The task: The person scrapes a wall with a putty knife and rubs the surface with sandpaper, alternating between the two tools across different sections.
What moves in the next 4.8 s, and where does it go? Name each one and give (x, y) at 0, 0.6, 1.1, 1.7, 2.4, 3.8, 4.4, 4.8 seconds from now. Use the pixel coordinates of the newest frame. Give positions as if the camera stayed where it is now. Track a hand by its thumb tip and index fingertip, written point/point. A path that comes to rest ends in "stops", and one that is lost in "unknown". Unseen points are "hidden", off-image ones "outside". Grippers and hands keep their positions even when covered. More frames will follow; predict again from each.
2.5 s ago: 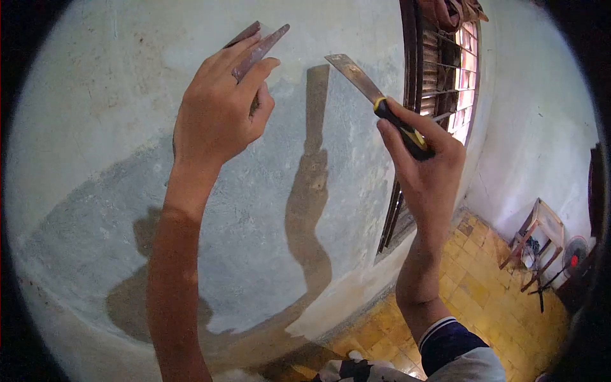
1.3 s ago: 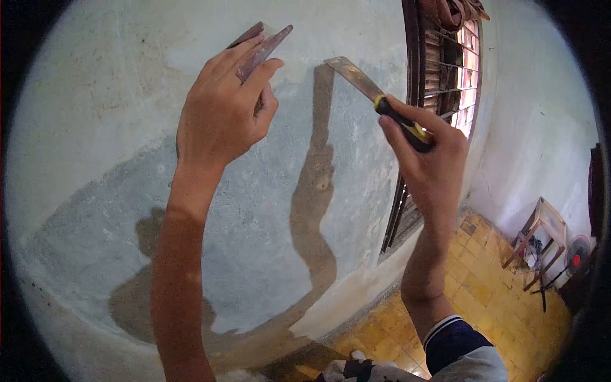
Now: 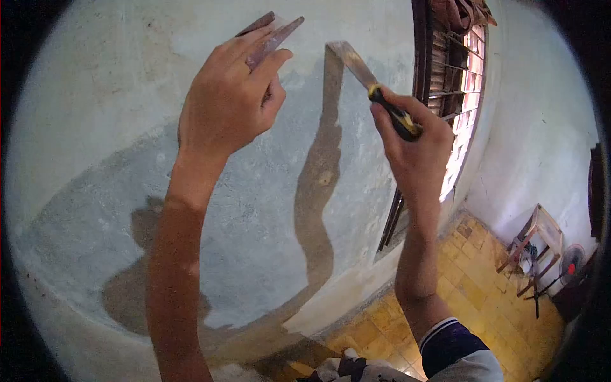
putty knife with black and yellow handle: (373, 90) (378, 92) (391, 99) (388, 237) (388, 287) (352, 113) (357, 127) (365, 96)
folded sandpaper: (269, 39) (269, 41) (267, 41) (268, 35) (310, 229) (166, 209) stops
left hand: (268, 74)/(283, 52) (268, 76)/(282, 53) (268, 77)/(282, 53) (278, 87)/(298, 41) (334, 246)/(336, 216) (207, 219)/(176, 193) (206, 223)/(180, 194) (212, 228)/(179, 202)
right hand: (379, 113)/(387, 96) (387, 110)/(392, 91) (389, 114)/(395, 95) (393, 254)/(397, 241) (395, 297)/(398, 283) (341, 215)/(337, 148) (341, 174)/(353, 133) (371, 205)/(366, 150)

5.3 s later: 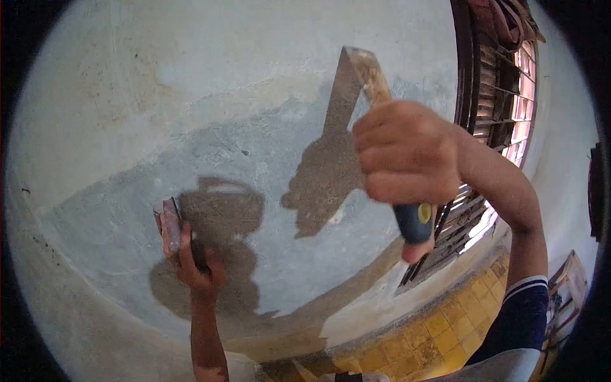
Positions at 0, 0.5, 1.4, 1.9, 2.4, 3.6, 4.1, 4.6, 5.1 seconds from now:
putty knife with black and yellow handle: (390, 129) (396, 261) outside outside (420, 270) (436, 122) (432, 125) (412, 132) (418, 136)
folded sandpaper: (169, 225) (171, 224) outside outside (315, 368) (250, 196) (249, 31) (248, 37) (248, 40)
left hand: (206, 248)/(179, 223) (207, 244)/(179, 219) outside outside (324, 372)/(305, 367) (303, 227)/(263, 183) (291, 77)/(298, 19) (291, 82)/(308, 32) (295, 84)/(310, 36)
right hand: (406, 275)/(403, 197) (398, 358)/(402, 320) outside outside (433, 290)/(437, 283) (439, 168)/(447, 131) (434, 163)/(441, 131) (412, 173)/(423, 145) (424, 171)/(424, 142)

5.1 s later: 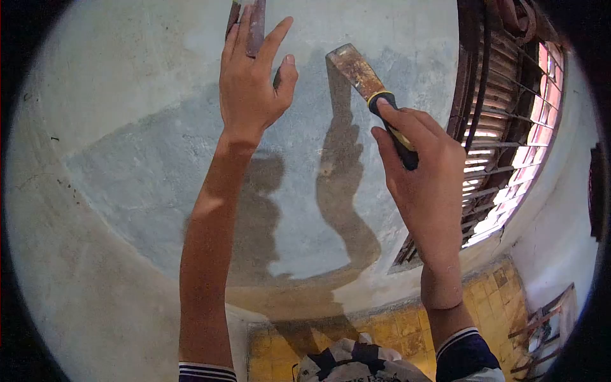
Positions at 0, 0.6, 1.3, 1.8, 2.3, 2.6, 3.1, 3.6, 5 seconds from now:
putty knife with black and yellow handle: (379, 99) (386, 102) (385, 81) (386, 87) (382, 83) (385, 90) (392, 91) (378, 76) (401, 95)
right hand: (384, 130)/(385, 105) (390, 135)/(391, 111) (391, 111)/(392, 91) (393, 112)/(395, 93) (389, 112)/(389, 93) (392, 116)/(393, 98) (392, 110)/(393, 93) (385, 101)/(388, 86) (397, 112)/(405, 98)

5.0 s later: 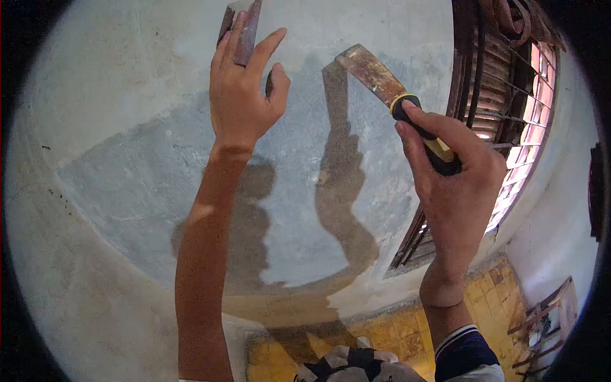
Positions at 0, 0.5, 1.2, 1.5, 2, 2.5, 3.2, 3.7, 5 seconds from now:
putty knife with black and yellow handle: (400, 103) (373, 84) (373, 87) (376, 90) (385, 95) (379, 89) (388, 97) (384, 235) (384, 297)
folded sandpaper: (242, 31) (241, 30) (241, 32) (241, 34) (240, 32) (240, 32) (242, 39) (237, 68) (366, 42)
left hand: (277, 65)/(287, 31) (275, 67)/(285, 32) (276, 67)/(287, 33) (274, 69)/(286, 36) (274, 67)/(286, 34) (275, 66)/(286, 32) (270, 77)/(282, 43) (265, 106)/(278, 64) (415, 111)/(418, 50)
right hand: (396, 121)/(403, 106) (378, 109)/(384, 96) (381, 110)/(387, 98) (383, 113)/(389, 101) (386, 114)/(394, 100) (383, 109)/(391, 98) (392, 116)/(399, 104) (387, 255)/(392, 240) (386, 306)/(388, 299)

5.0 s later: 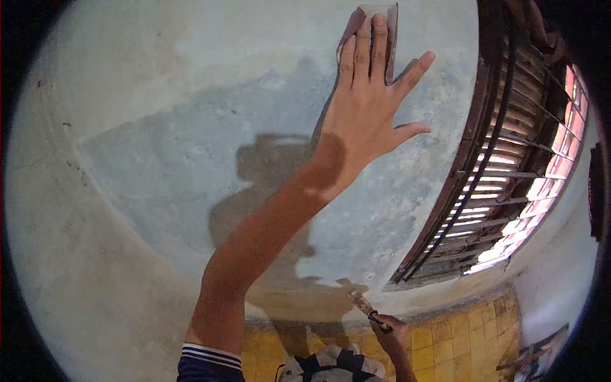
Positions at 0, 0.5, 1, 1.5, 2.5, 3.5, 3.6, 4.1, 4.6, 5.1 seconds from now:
putty knife with black and yellow handle: (371, 313) (368, 315) (367, 310) (375, 314) (370, 309) (376, 151) (364, 114) (368, 117) (369, 95) (378, 110)
folded sandpaper: (370, 43) (206, 83) (295, 61) (322, 47) (325, 58) (195, 162) (199, 166) (195, 208) (188, 203) (174, 192)
left hand: (424, 125)/(429, 54) (303, 133)/(268, 65) (383, 145)/(379, 59) (381, 151)/(386, 59) (380, 162)/(391, 78) (209, 191)/(184, 167) (203, 202)/(178, 181) (192, 237)/(186, 227) (185, 236)/(170, 219) (169, 221)/(156, 199)
right hand: (372, 323)/(375, 316) (369, 324)/(373, 316) (369, 321)/(373, 313) (376, 323)/(380, 315) (371, 317)/(375, 309) (382, 179)/(386, 154) (372, 150)/(375, 125) (367, 141)/(374, 122) (377, 125)/(381, 108) (379, 132)/(386, 114)

